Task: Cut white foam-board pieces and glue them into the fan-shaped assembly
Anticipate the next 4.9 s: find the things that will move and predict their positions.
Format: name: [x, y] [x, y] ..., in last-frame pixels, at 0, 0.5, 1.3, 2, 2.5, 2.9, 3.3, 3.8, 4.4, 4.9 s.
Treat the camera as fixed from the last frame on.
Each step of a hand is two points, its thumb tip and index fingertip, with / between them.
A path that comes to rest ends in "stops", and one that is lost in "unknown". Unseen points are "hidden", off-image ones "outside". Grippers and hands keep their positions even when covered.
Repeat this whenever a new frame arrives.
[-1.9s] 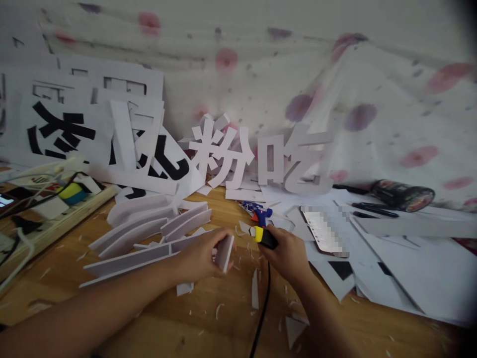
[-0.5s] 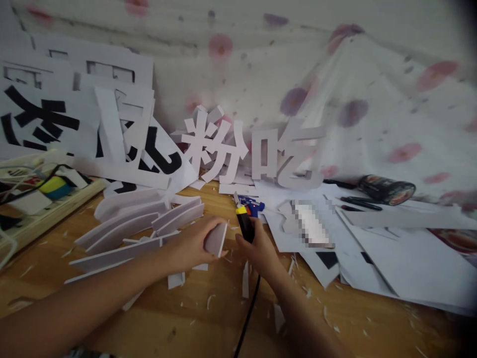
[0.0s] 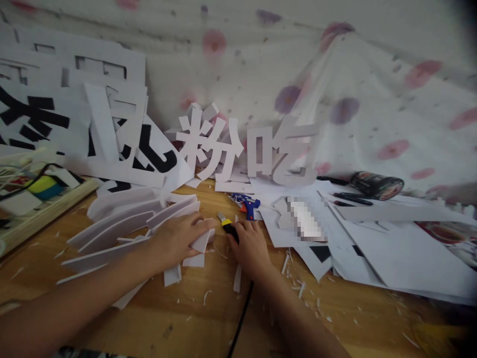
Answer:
yellow and black utility knife: [231, 231] [239, 245] stops
small white foam-board piece: [204, 239] [200, 245] [200, 248] stops
left hand: [199, 249]/[217, 224] [197, 248]/[217, 227] [195, 248]/[204, 243] [194, 252]/[206, 244] [197, 235]/[205, 230] [198, 247]/[204, 241] [194, 249]/[203, 242] [194, 251]/[202, 245] [194, 253]/[202, 247] [193, 253]/[203, 250]
right hand: [229, 234]/[229, 226] [203, 255]/[209, 265] [203, 264]/[206, 272] [203, 260]/[207, 269] [207, 259]/[207, 265] [201, 263]/[208, 272] [201, 264]/[208, 274] [202, 265]/[208, 274] [202, 266]/[208, 275] [212, 269]/[205, 266]

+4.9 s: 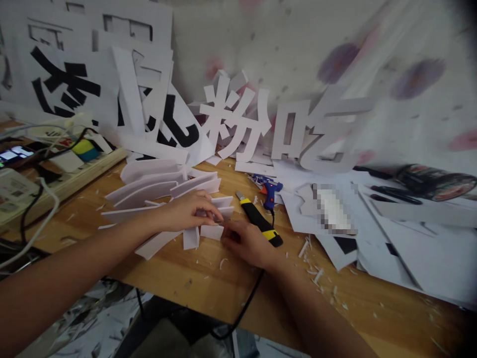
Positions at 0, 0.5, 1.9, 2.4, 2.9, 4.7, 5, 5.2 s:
blue hot glue gun: [269, 187] [269, 187] [292, 177] [294, 180] [289, 198] stops
small white foam-board piece: [216, 221] [215, 219] [237, 193] [235, 188] hidden [233, 185] stops
left hand: [213, 222]/[222, 221] [214, 220]/[221, 221] [235, 186]/[231, 181] [234, 181]/[228, 177] unknown
right hand: [229, 239]/[222, 236] [222, 239]/[224, 240] [278, 193]/[285, 188] [278, 202]/[278, 193] [278, 206]/[271, 218] [275, 207]/[276, 223] stops

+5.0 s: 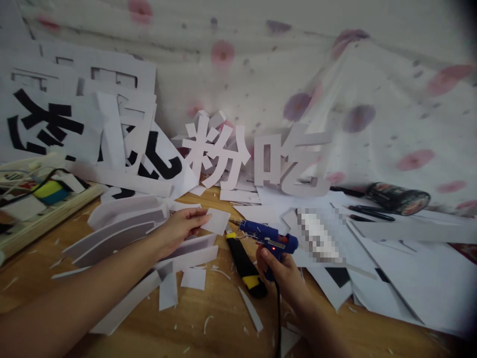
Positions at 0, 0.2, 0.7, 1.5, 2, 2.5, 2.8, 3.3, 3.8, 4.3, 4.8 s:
blue hot glue gun: [271, 240] [270, 241] [269, 243] [267, 244] [266, 246] [272, 240] [272, 240] [272, 240] [272, 239] [271, 236] [252, 232]
right hand: [260, 247]/[265, 264] [259, 248]/[265, 264] [259, 250]/[263, 266] [257, 253]/[259, 265] [256, 254]/[259, 266] [261, 247]/[258, 259] [260, 248]/[257, 260] [261, 247]/[261, 261] [261, 245]/[262, 262] [258, 242]/[258, 253] [243, 237]/[250, 244]

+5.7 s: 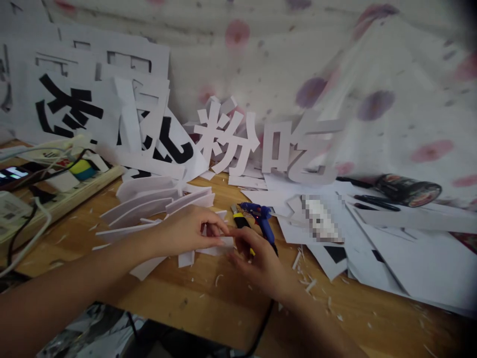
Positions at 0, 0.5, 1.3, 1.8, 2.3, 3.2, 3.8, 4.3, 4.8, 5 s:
small white foam-board piece: [224, 235] [215, 231] stops
left hand: [226, 242]/[229, 236] [209, 227]/[212, 222] [207, 233]/[212, 227] [205, 232]/[212, 227] [207, 233]/[213, 228] [207, 232]/[212, 230] stops
right hand: [228, 252]/[224, 241] [215, 245]/[211, 244] [213, 248]/[220, 254] stops

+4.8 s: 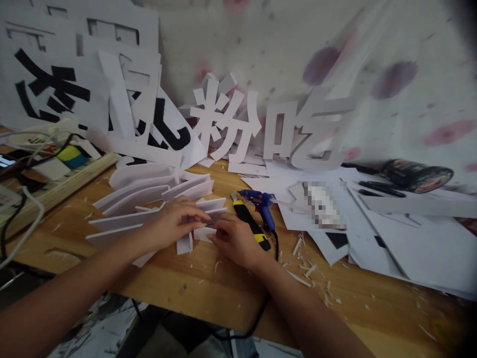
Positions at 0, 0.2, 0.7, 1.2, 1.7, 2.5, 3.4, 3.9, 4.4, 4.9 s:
right hand: [211, 236]/[220, 243] [212, 235]/[220, 242] [211, 236]/[220, 242] [212, 238]/[214, 240] [200, 240]/[212, 222] [214, 242]/[214, 230] [220, 239]/[213, 233] [211, 237]/[211, 240] [212, 237]/[211, 238] [210, 235]/[213, 229]

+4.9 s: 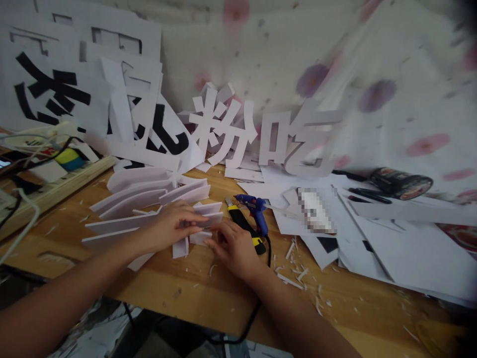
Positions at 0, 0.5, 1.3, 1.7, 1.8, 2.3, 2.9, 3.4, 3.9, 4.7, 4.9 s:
left hand: [202, 226]/[209, 221] [202, 220]/[209, 217] [200, 227]/[209, 222] [201, 227]/[208, 222] [201, 227]/[208, 223] [200, 227]/[208, 223] [195, 208]/[201, 199] [199, 223]/[202, 198] [199, 224]/[202, 198] [203, 231]/[202, 201] [203, 231]/[203, 201]
right hand: [206, 239]/[210, 233] [220, 229]/[220, 236] [205, 239]/[205, 236] [207, 248]/[204, 236] [207, 242]/[204, 236] [217, 249]/[207, 234] [221, 248]/[211, 237] [209, 246]/[206, 246] [210, 248]/[206, 250] stops

